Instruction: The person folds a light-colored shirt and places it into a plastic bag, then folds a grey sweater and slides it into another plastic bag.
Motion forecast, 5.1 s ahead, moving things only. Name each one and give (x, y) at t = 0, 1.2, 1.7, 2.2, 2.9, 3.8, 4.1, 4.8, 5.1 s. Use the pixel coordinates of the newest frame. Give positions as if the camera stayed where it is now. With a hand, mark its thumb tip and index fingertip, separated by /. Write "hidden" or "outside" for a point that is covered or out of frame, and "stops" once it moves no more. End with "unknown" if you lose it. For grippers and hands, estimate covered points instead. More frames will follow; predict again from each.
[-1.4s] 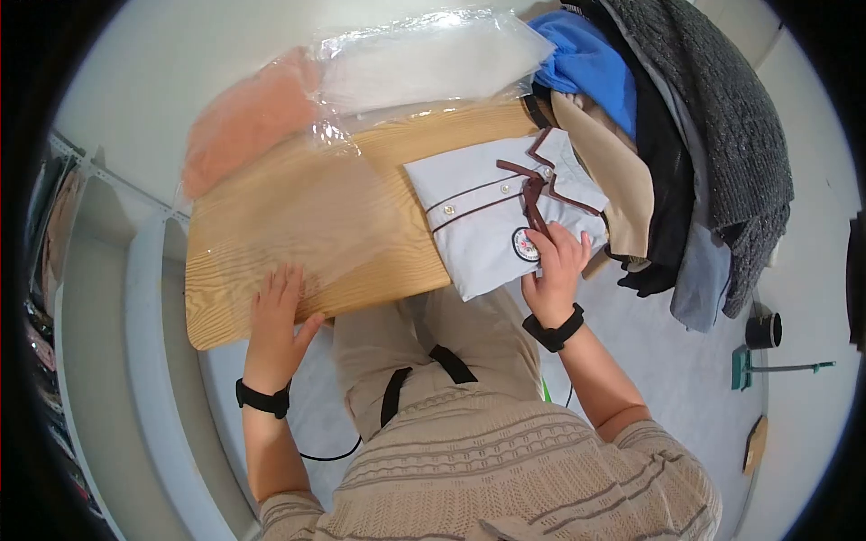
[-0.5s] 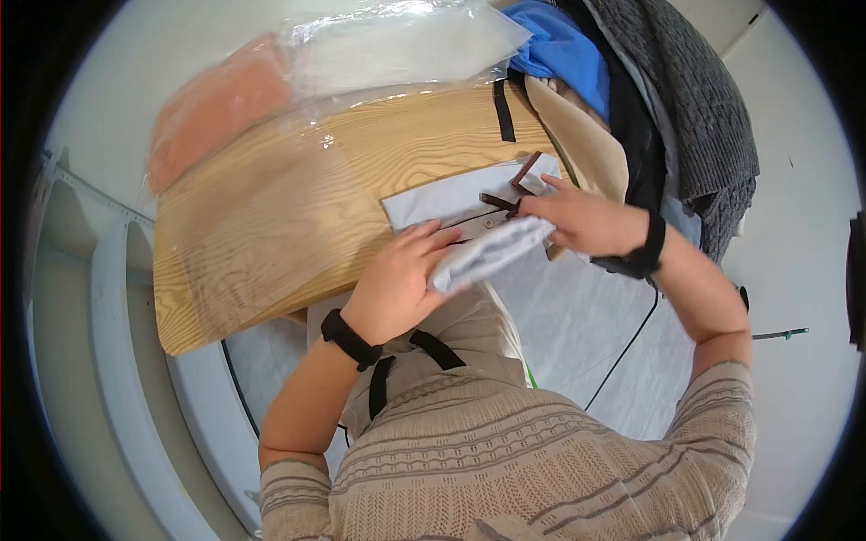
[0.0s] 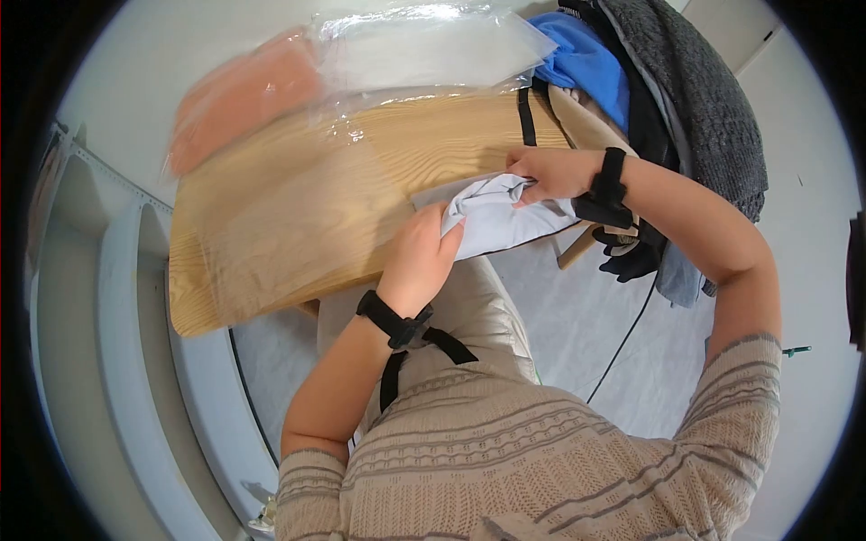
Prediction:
light shirt with brown trim: (494, 216) (568, 230) (447, 271) (449, 204) (434, 204) (414, 177) (400, 164) (380, 182) (380, 182)
clear plastic bag: (298, 216) (352, 203) (367, 191) (365, 198) (402, 202) (421, 218) (413, 216) (391, 262) (391, 262)
left hand: (460, 222)/(448, 215) (365, 303)/(358, 259) (343, 297)/(346, 216) (459, 303)/(487, 239) (442, 344)/(474, 290) (428, 349)/(429, 371) (424, 359)/(428, 376) (296, 354)/(299, 353) (287, 302)/(279, 272)
right hand: (521, 205)/(511, 189) (551, 270)/(553, 268) (506, 301)/(501, 283) (505, 241)/(511, 229) (489, 201)/(483, 189) (438, 198)/(412, 198) (402, 191)/(380, 197) (576, 335)/(543, 344) (519, 239)/(507, 192)

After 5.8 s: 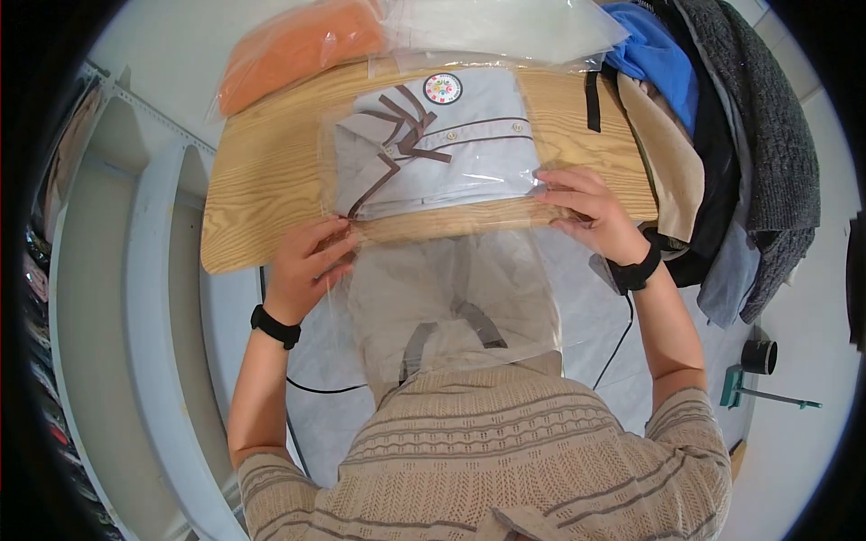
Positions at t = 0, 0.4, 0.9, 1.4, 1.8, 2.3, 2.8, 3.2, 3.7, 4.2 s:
clear plastic bag: (440, 216) (452, 217) (443, 215) (431, 159) (431, 144) (438, 145) (432, 141) stops
left hand: (341, 262)/(354, 239) (335, 258)/(345, 238) (328, 252)/(335, 234) (310, 198)/(318, 204) (320, 177)/(323, 207) (406, 174)/(409, 123) (417, 184)/(424, 129) (400, 185)/(413, 126) (402, 183)/(412, 130) unknown
right hand: (559, 229)/(543, 202) (569, 216)/(555, 186) (553, 224)/(545, 216) (551, 179)/(546, 194) (545, 153)/(540, 178) (540, 152)/(539, 178) (484, 177)/(460, 136) (482, 167)/(454, 130) unknown

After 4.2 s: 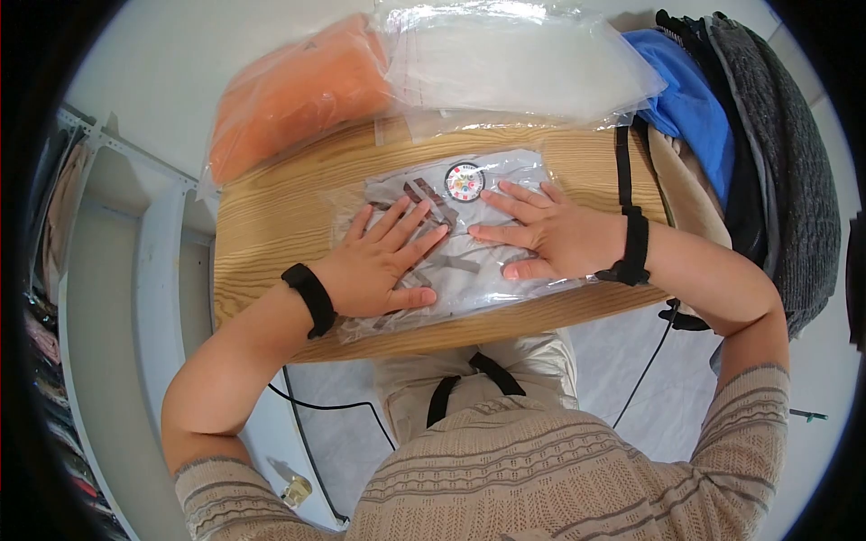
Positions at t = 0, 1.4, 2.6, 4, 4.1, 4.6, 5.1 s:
light shirt with brown trim: (456, 241) (456, 241) (472, 294) (430, 266) (424, 274) (249, 167) (270, 66)
clear plastic bag: (456, 243) (456, 243) (473, 299) (430, 269) (425, 275) (259, 166) (268, 60)

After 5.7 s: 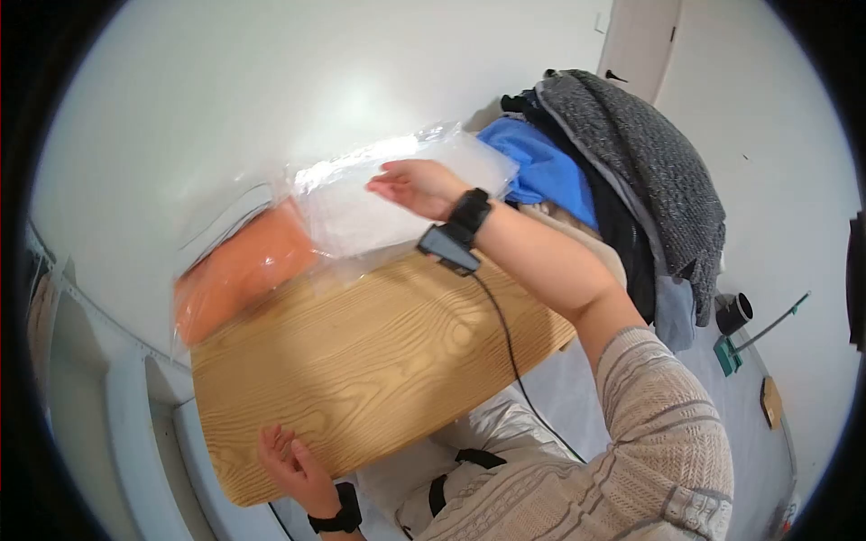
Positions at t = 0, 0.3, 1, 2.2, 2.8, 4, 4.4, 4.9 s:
grey knit sweater: (649, 169) (649, 169) (676, 186) (624, 87) hidden (452, 427) (515, 301) (463, 305)
left hand: (292, 445)/(262, 427) (291, 441)/(260, 424) (293, 435)/(262, 420) (322, 432)/(249, 375) unknown
right hand: (384, 166)/(378, 172) (580, 100)/(580, 91) (605, 110)/(610, 109) unknown

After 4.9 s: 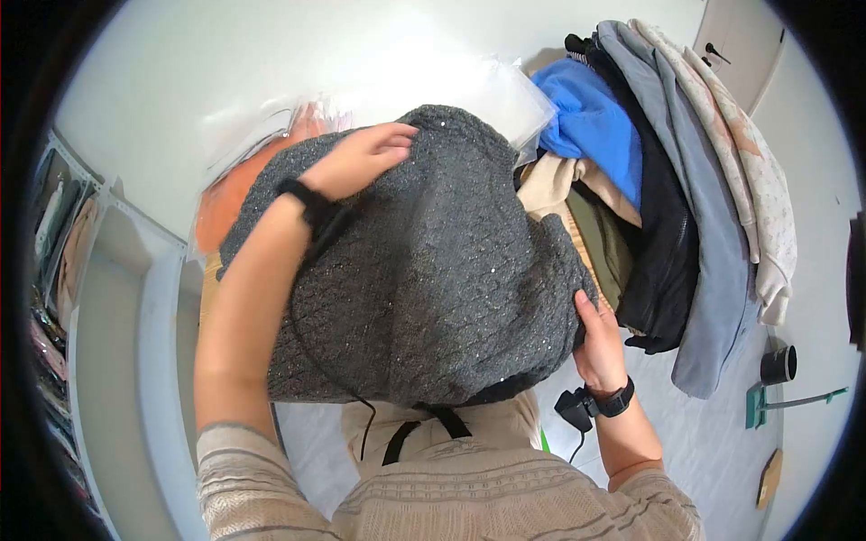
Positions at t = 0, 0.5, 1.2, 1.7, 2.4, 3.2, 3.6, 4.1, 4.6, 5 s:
grey knit sweater: (419, 264) (383, 290) (370, 318) (388, 304) (354, 361) (385, 275) (392, 275) (382, 278) (364, 275) (343, 269)
left hand: (405, 152)/(413, 133) (254, 399)/(259, 400) (265, 421)/(267, 402) (248, 423)/(257, 408) (194, 415)/(200, 392) (350, 414)/(355, 399) (452, 428)/(445, 367) (290, 375)/(267, 334) (172, 280)/(172, 248) (226, 300)/(201, 265)
right hand: (581, 293)/(563, 283) (581, 294)/(599, 265) (595, 239)/(598, 244) (607, 316)/(609, 307) (630, 314)/(605, 295) (495, 360)/(523, 328) (463, 348)/(475, 302) (550, 261)/(559, 225) (551, 250)/(556, 237) (556, 250)/(560, 236)

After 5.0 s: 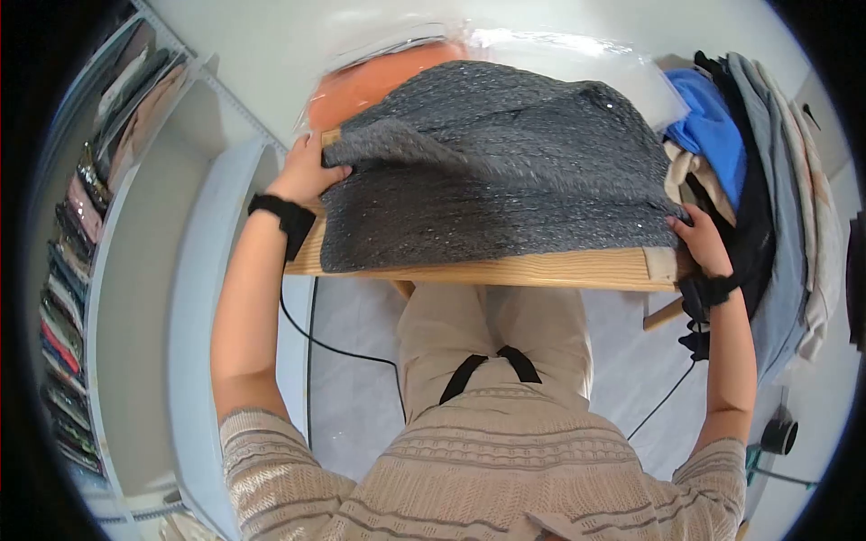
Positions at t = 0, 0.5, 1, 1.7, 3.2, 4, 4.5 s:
grey knit sweater: (494, 169) (477, 169) (503, 179) (534, 186) (561, 193) (484, 185) (493, 174)
left hand: (345, 169)/(325, 129) (336, 240)/(333, 233) (321, 241)/(322, 232) (320, 248)/(310, 232) (268, 211)/(263, 176) (260, 232)/(275, 192) (327, 244)/(331, 197)
right hand: (669, 221)/(672, 212) (669, 202)/(659, 198) (675, 209)/(665, 203) (675, 249)/(676, 230) (684, 263)/(692, 259) (685, 257)/(692, 259) (690, 252)/(680, 209)

